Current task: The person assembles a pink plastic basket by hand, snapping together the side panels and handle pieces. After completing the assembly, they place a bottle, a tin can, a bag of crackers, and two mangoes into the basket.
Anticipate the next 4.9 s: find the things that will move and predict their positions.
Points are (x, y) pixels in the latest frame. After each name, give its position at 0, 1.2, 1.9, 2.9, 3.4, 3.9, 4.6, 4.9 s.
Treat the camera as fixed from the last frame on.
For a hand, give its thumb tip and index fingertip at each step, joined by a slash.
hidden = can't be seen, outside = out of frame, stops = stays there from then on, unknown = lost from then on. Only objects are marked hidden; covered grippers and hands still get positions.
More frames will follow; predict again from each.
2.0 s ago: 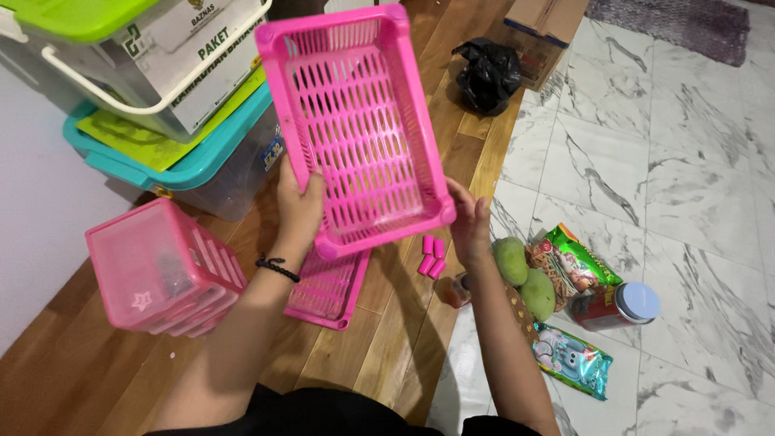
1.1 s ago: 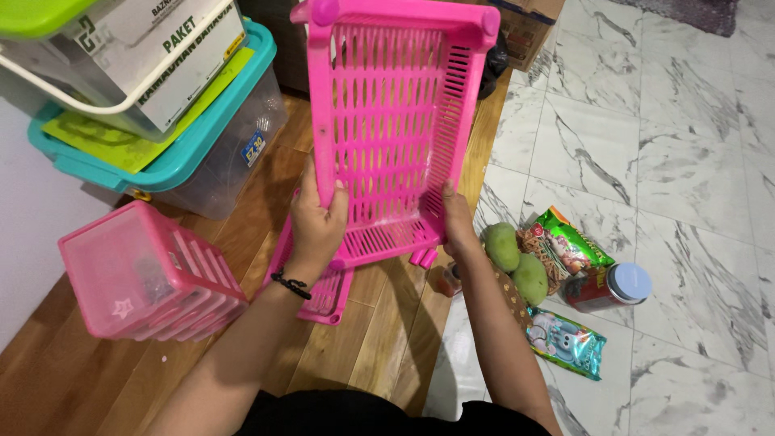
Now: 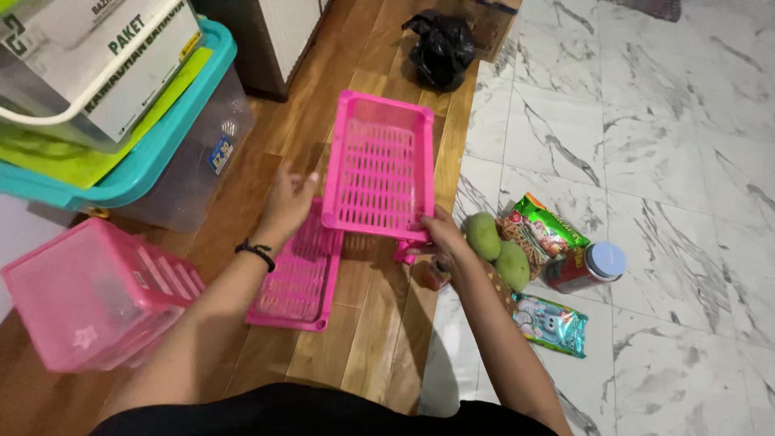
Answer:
pink basket tray with legs: (380, 170) (370, 164) (398, 161) (419, 144) (436, 155) (427, 146) (424, 133) (437, 150)
pink slotted basket tray: (297, 276) (297, 276) (297, 276) (297, 276) (297, 276) (297, 276) (297, 276) (231, 265)
left hand: (313, 176)/(287, 161) (331, 205)/(326, 176) (301, 158)/(311, 152) (329, 220)/(327, 218) (342, 246)/(338, 240) (348, 254)/(345, 249) (325, 267)/(317, 256) (280, 312)/(287, 297)
right hand: (418, 220)/(413, 207) (423, 204)/(411, 207) (441, 210)/(421, 216) (443, 180)/(433, 191) (455, 188)/(447, 201) (432, 190)/(446, 173) (422, 190)/(422, 189) (448, 191)/(450, 182)

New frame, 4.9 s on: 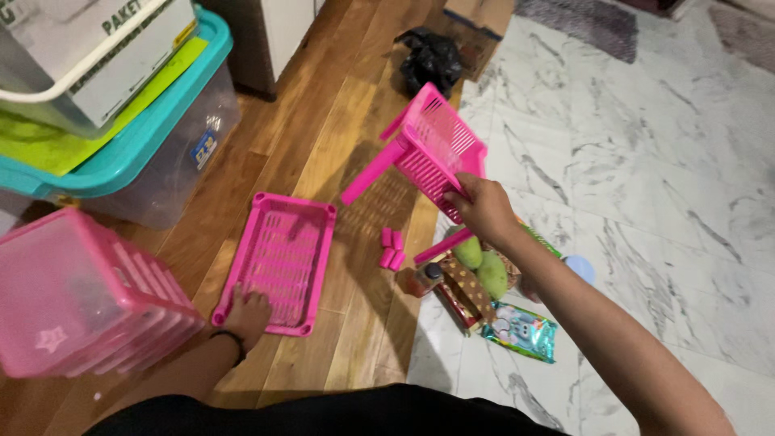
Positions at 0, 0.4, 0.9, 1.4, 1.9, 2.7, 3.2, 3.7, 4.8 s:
pink basket tray with legs: (438, 157) (463, 157) (474, 162) (405, 196) (390, 206) (397, 209) (388, 220) (393, 212) (375, 245)
pink slotted basket tray: (279, 263) (302, 233) (308, 211) (301, 253) (301, 258) (306, 251) (306, 259) (271, 258) (283, 258)
left hand: (260, 320)/(267, 305) (263, 283)/(263, 277) (274, 194)/(289, 186) (280, 210)/(293, 210) (273, 207)/(283, 200) (290, 200)/(278, 177) (294, 194)/(287, 177) (261, 188)/(257, 169) (278, 179)/(285, 171)
right hand: (448, 197)/(450, 189) (477, 201)/(470, 191) (483, 197)/(476, 188) (412, 206)/(407, 200) (396, 202)/(390, 199) (399, 201)/(395, 201) (389, 208)/(387, 208) (397, 201)/(392, 199) (342, 199)/(340, 164)

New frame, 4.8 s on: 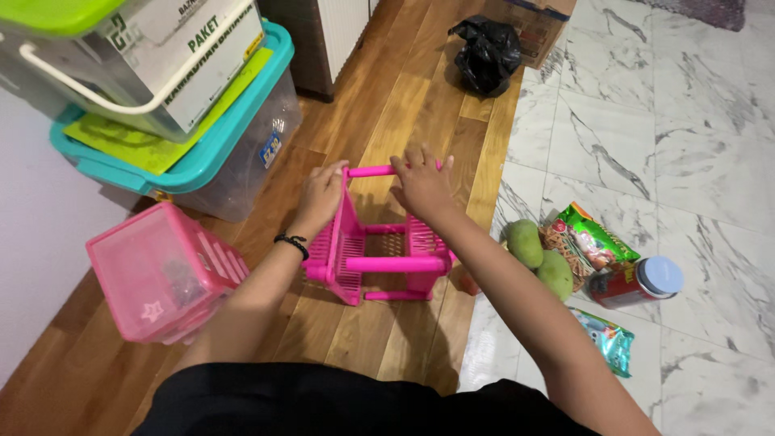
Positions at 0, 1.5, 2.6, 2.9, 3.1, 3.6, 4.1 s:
pink basket tray with legs: (426, 236) (423, 250) (422, 235) (424, 217) (417, 221) (415, 226) (410, 226)
pink slotted basket tray: (339, 245) (338, 251) (339, 228) (339, 219) (334, 224) stops
left hand: (337, 171)/(344, 163) (348, 180)/(355, 169) (353, 213)/(316, 180) (339, 217)/(299, 195) (335, 222)/(306, 199) (340, 214)/(329, 202) (330, 212)/(306, 193)
right hand: (396, 190)/(395, 156) (399, 195)/(399, 182) (384, 188)/(395, 161) (373, 252)/(374, 233) (367, 266)/(365, 243) (356, 266)/(356, 244) (352, 268)/(353, 244)

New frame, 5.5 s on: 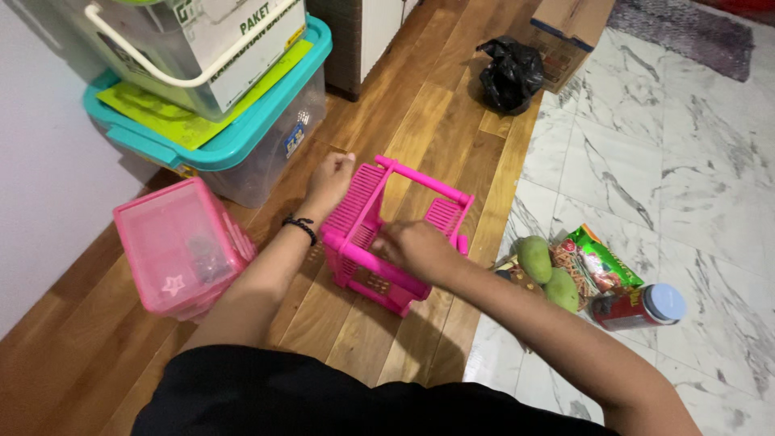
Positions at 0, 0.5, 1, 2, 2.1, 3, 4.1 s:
pink basket tray with legs: (436, 233) (427, 247) (425, 272) (437, 217) (435, 218) (430, 232) (442, 211)
pink slotted basket tray: (354, 220) (361, 223) (360, 241) (368, 218) (369, 216) (364, 226) (369, 207)
left hand: (350, 156)/(347, 161) (396, 183)/(372, 147) (385, 197)/(373, 165) (359, 190)/(362, 205) (361, 197)/(361, 209) (378, 220)/(363, 199) (376, 206)/(350, 190)
right hand: (378, 245)/(384, 243) (425, 185)/(435, 175) (419, 207)/(428, 203) (408, 254)/(410, 231) (401, 268)/(404, 246) (393, 277)/(406, 261) (441, 216)/(436, 208)

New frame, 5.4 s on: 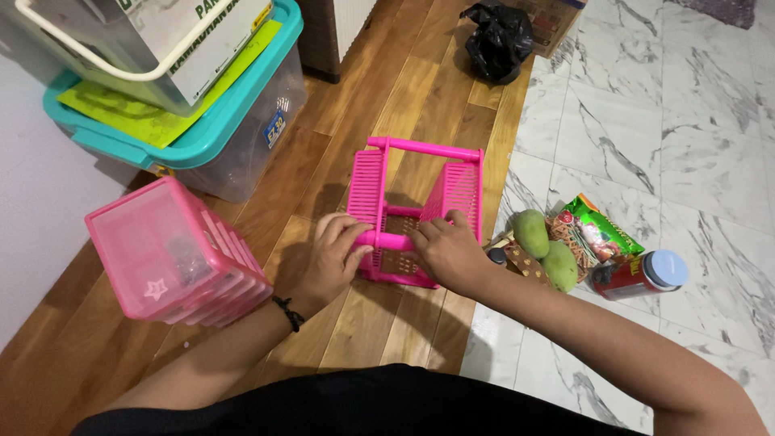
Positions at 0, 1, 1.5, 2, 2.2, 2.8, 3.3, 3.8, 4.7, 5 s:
pink basket tray with legs: (451, 206) (443, 205) (443, 203) (442, 201) (445, 203) (442, 215) (450, 256) (438, 236) (434, 222) (431, 219)
pink slotted basket tray: (367, 203) (362, 200) (360, 196) (357, 196) (363, 207) (365, 212) (362, 246) (364, 229) (364, 211) (362, 208)
left hand: (372, 249)/(370, 226) (370, 250)/(371, 218) (406, 247)/(397, 228) (387, 214)/(383, 204) (365, 158)/(353, 145) (382, 160)/(365, 134) (381, 200)/(365, 170) (377, 210)/(365, 181) (376, 221)/(361, 193) (379, 222)/(364, 195)
right hand: (409, 255)/(417, 237) (468, 193)/(476, 176) (449, 223)/(449, 223) (454, 218)/(460, 215) (464, 171)/(488, 159) (429, 161)/(434, 132) (423, 192)/(427, 180) (415, 213)/(402, 190) (406, 225)/(396, 201) (401, 225)/(393, 202)

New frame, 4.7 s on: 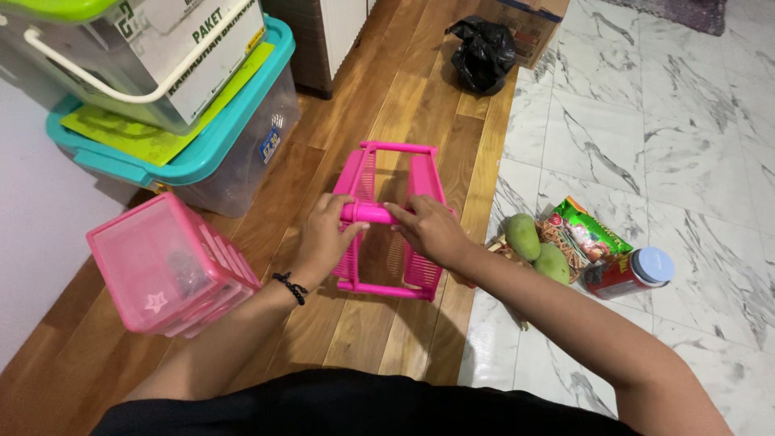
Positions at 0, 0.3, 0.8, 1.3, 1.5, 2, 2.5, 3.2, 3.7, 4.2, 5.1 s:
pink basket tray with legs: (424, 224) (420, 222) (421, 222) (417, 218) (421, 210) (424, 181) (396, 184) (371, 181) (371, 181) (371, 181) (354, 147)
pink slotted basket tray: (355, 216) (353, 214) (351, 211) (349, 210) (352, 208) (375, 217) (353, 231) (359, 264) (359, 264) (361, 255) (377, 221)
small pink plastic peg: hidden hidden hidden hidden hidden hidden hidden (452, 247) (452, 252) (435, 259) (462, 220)
left hand: (366, 225)/(352, 199) (370, 226)/(354, 201) (371, 224)/(358, 197) (370, 226)/(355, 204) (375, 236)/(357, 216) (361, 250)/(343, 242) (331, 253)/(320, 245) (334, 263)/(322, 269) (355, 302)/(351, 302) (381, 262)/(381, 247) (404, 194)/(400, 186)
right hand: (396, 228)/(385, 205) (391, 228)/(382, 206) (391, 227)/(384, 204) (405, 214)/(414, 185) (430, 205)/(434, 211) (377, 215)/(394, 208) (400, 258)/(411, 218) (440, 272)/(444, 254) (445, 254)/(457, 248) (435, 265)/(437, 253) (459, 230)/(468, 213)

